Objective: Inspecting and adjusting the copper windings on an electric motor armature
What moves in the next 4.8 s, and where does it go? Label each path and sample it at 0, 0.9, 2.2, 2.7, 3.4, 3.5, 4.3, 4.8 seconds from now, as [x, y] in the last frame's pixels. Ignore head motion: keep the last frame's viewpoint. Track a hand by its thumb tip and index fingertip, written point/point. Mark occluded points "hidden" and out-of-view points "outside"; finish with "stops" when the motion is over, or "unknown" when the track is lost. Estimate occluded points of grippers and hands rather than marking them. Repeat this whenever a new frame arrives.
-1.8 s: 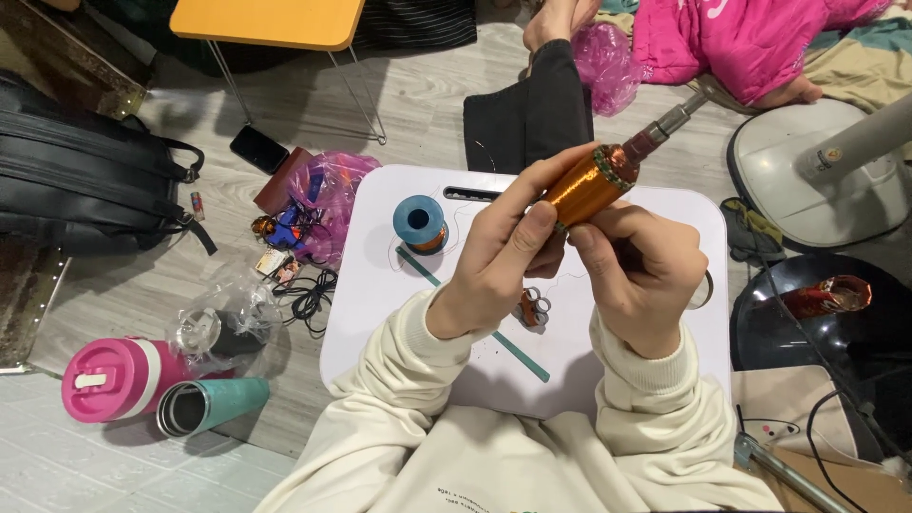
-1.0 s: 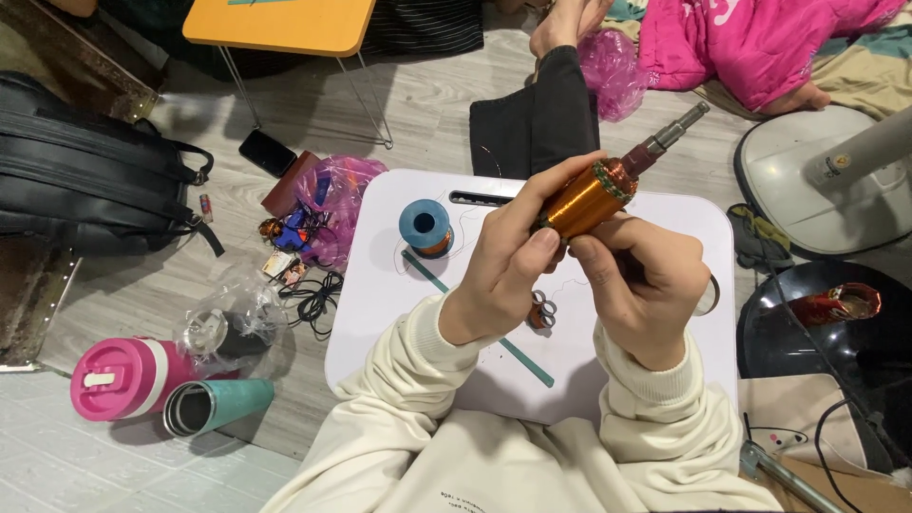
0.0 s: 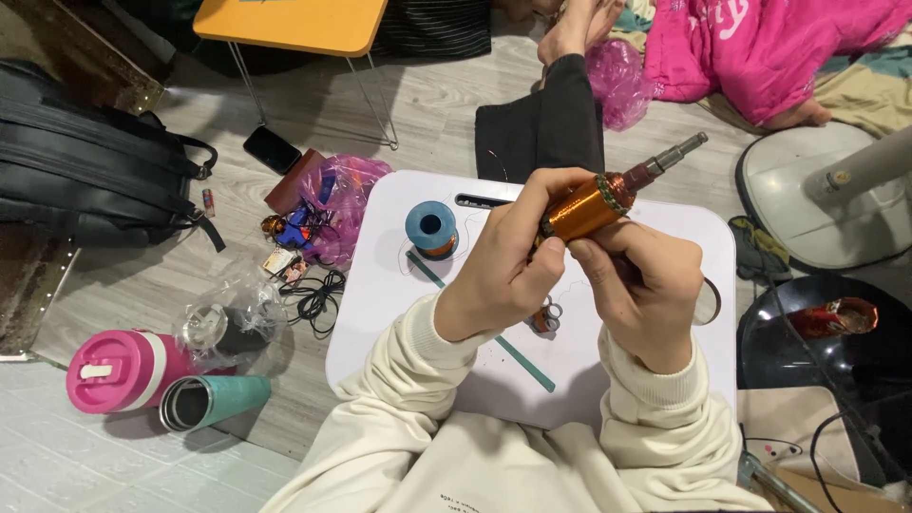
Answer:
copper-wound motor armature: [590, 207] [588, 211] [589, 211] [594, 213] [580, 217] [579, 217] stops
left hand: [566, 236]/[589, 180] [557, 241]/[597, 179] [564, 216]/[602, 193] [585, 256]/[606, 173] [558, 254]/[592, 173] [556, 254]/[592, 174] [552, 253]/[585, 172] [548, 256]/[582, 175]
right hand: [582, 240]/[590, 258] [590, 244]/[588, 253] [575, 247]/[588, 262] [590, 251]/[594, 263] [589, 250]/[597, 269] [587, 251]/[595, 270] [588, 258]/[595, 281] [583, 257]/[589, 281]

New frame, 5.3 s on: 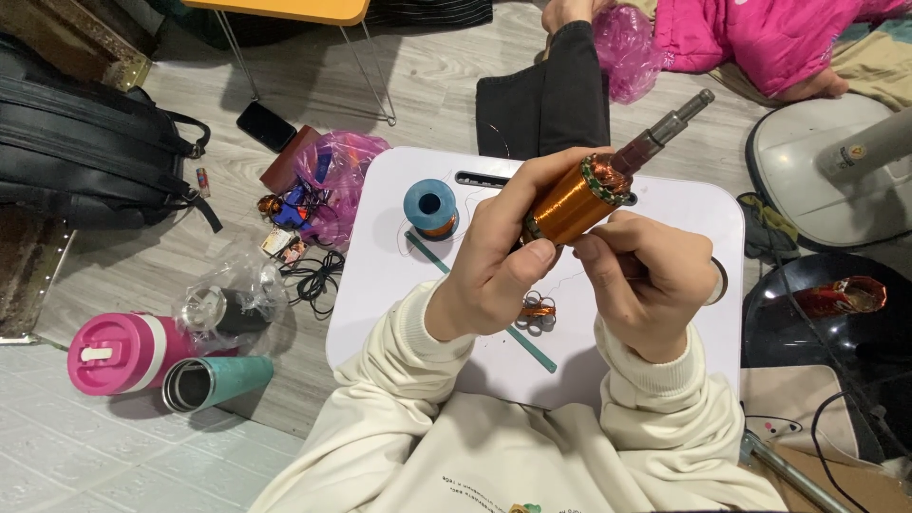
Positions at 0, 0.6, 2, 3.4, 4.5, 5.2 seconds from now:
copper-wound motor armature: [579, 201] [559, 210] [583, 213] [581, 205] [605, 215] [609, 224]
left hand: [549, 239]/[595, 152] [538, 243]/[577, 176] [546, 252]/[597, 173] [581, 249]/[590, 164] [579, 239]/[598, 173] [569, 250]/[606, 181]
right hand: [585, 237]/[590, 254] [560, 233]/[562, 256] [586, 244]/[591, 253] [597, 232]/[586, 236] [604, 243]/[678, 177] [593, 263]/[644, 193]

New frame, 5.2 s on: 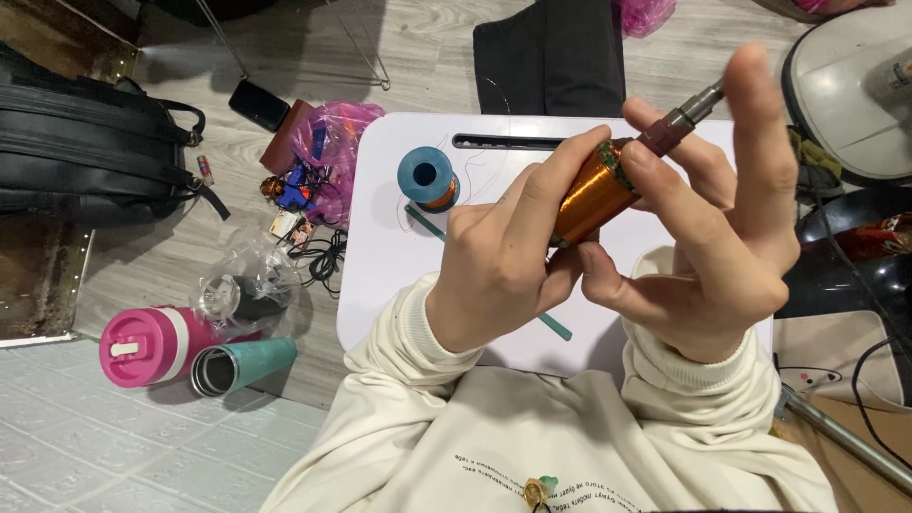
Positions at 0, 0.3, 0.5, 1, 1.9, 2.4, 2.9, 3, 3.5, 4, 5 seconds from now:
copper-wound motor armature: [598, 192] [595, 194] [595, 194] [597, 197] [607, 201] [601, 201] [597, 191] [593, 189] [589, 185] [611, 201] [623, 183]
left hand: [559, 222]/[592, 143] [563, 205]/[595, 140] [562, 209]/[594, 144] [579, 214]/[600, 147] [566, 226]/[600, 152] [573, 214]/[595, 151] [543, 207]/[587, 141] [519, 230]/[583, 140] [562, 214]/[571, 136] [568, 212]/[594, 155] [567, 180]/[616, 129]
right hand: [582, 238]/[636, 153] [590, 247]/[637, 156] [585, 243]/[632, 165] [588, 253]/[635, 163] [592, 238]/[641, 166] [591, 239]/[643, 161] [585, 224]/[632, 153] [581, 218]/[629, 151] [593, 244]/[613, 139] [589, 253]/[612, 148] [597, 206]/[639, 134]

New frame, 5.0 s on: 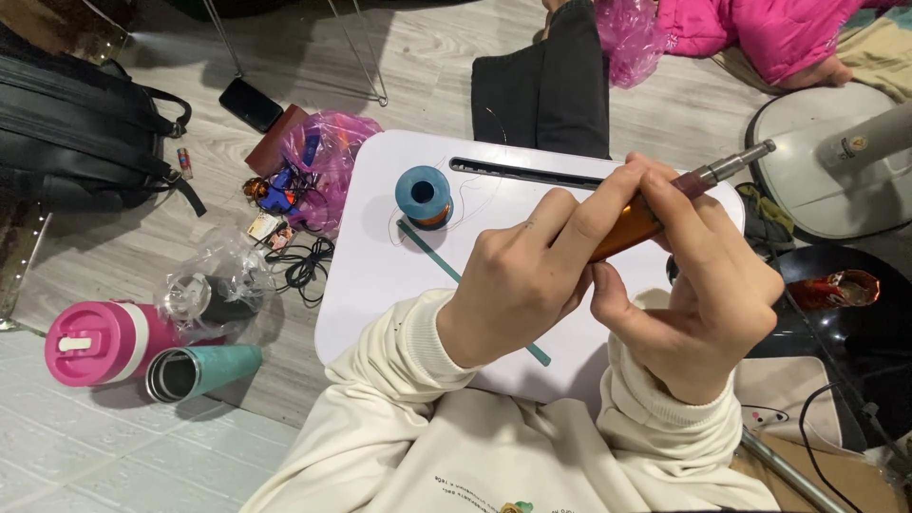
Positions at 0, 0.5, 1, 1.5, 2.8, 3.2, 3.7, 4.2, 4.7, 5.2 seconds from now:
copper-wound motor armature: [633, 221] [633, 229] [630, 225] [632, 228] [631, 225] [643, 233] [598, 208] [576, 205] [595, 210] [592, 219]
left hand: [577, 213]/[629, 172] [620, 234]/[633, 179] [588, 221]/[630, 178] [589, 223]/[628, 180] [603, 216]/[632, 176] [612, 224]/[642, 183] [593, 226]/[607, 157] [610, 241]/[596, 165] [569, 250]/[623, 189] [568, 261]/[610, 189]
right hand: [609, 240]/[654, 179] [627, 252]/[663, 188] [596, 262]/[655, 185] [593, 265]/[657, 190] [602, 261]/[648, 188] [608, 266]/[661, 213] [624, 255]/[764, 140] [610, 251]/[610, 241] [601, 251]/[611, 247] [599, 252]/[612, 247]

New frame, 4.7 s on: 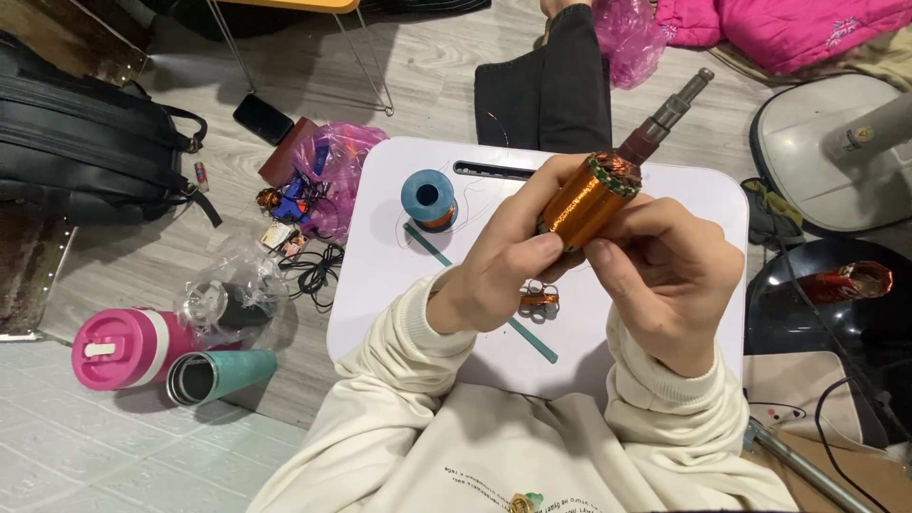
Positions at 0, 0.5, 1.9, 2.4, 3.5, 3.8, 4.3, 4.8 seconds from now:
copper-wound motor armature: [589, 201] [586, 210] [586, 210] [585, 211] [602, 171] [600, 175] [600, 187] [593, 200]
left hand: [561, 238]/[615, 179] [563, 250]/[602, 180] [564, 246]/[605, 184] [599, 259]/[607, 193] [560, 175]/[596, 131] [557, 177]/[591, 132] [578, 222]/[616, 142] [574, 231]/[609, 159]
right hand: [597, 241]/[606, 237] [594, 242]/[607, 236] [594, 243]/[605, 239] [597, 246]/[605, 235] [586, 215]/[599, 229] [585, 219]/[600, 235] [593, 228]/[606, 246] [586, 237]/[603, 254]

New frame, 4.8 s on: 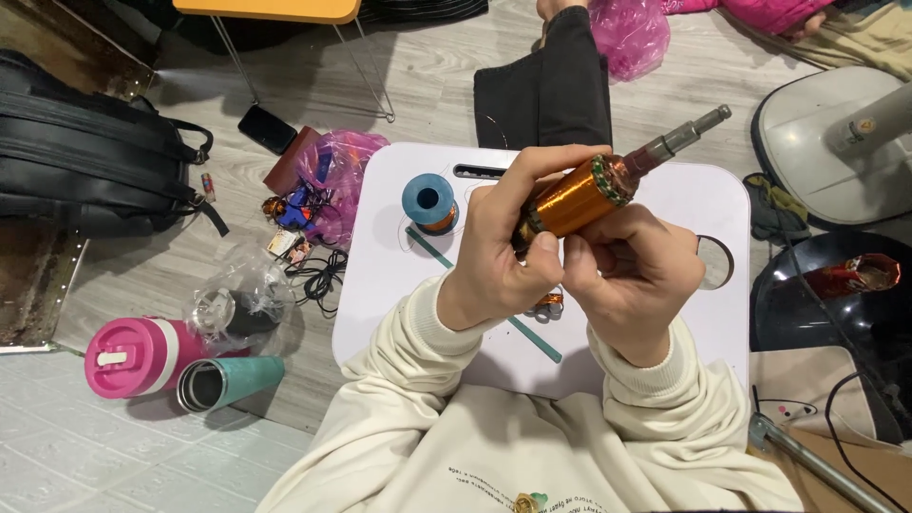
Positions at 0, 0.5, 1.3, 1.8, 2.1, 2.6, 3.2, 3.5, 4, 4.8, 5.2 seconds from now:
copper-wound motor armature: [581, 197] [581, 196] [585, 205] [581, 209] [582, 211] [587, 212] [585, 214] [585, 216] [595, 218] [588, 212] [589, 213]
left hand: [561, 227]/[594, 155] [572, 237]/[592, 156] [544, 239]/[601, 157] [540, 239]/[593, 156] [533, 245]/[590, 163] [547, 246]/[593, 161] [541, 245]/[593, 167] [545, 247]/[596, 165] [547, 258]/[603, 177] [548, 250]/[597, 166] [546, 252]/[598, 168]
right hand: [577, 234]/[595, 250] [579, 235]/[590, 249] [579, 240]/[590, 241] [579, 244]/[588, 239] [573, 245]/[581, 238] [577, 241]/[585, 237] [578, 248]/[588, 248] [582, 247]/[587, 244] [585, 242]/[595, 244] [586, 249]/[600, 251] [587, 250]/[599, 254]

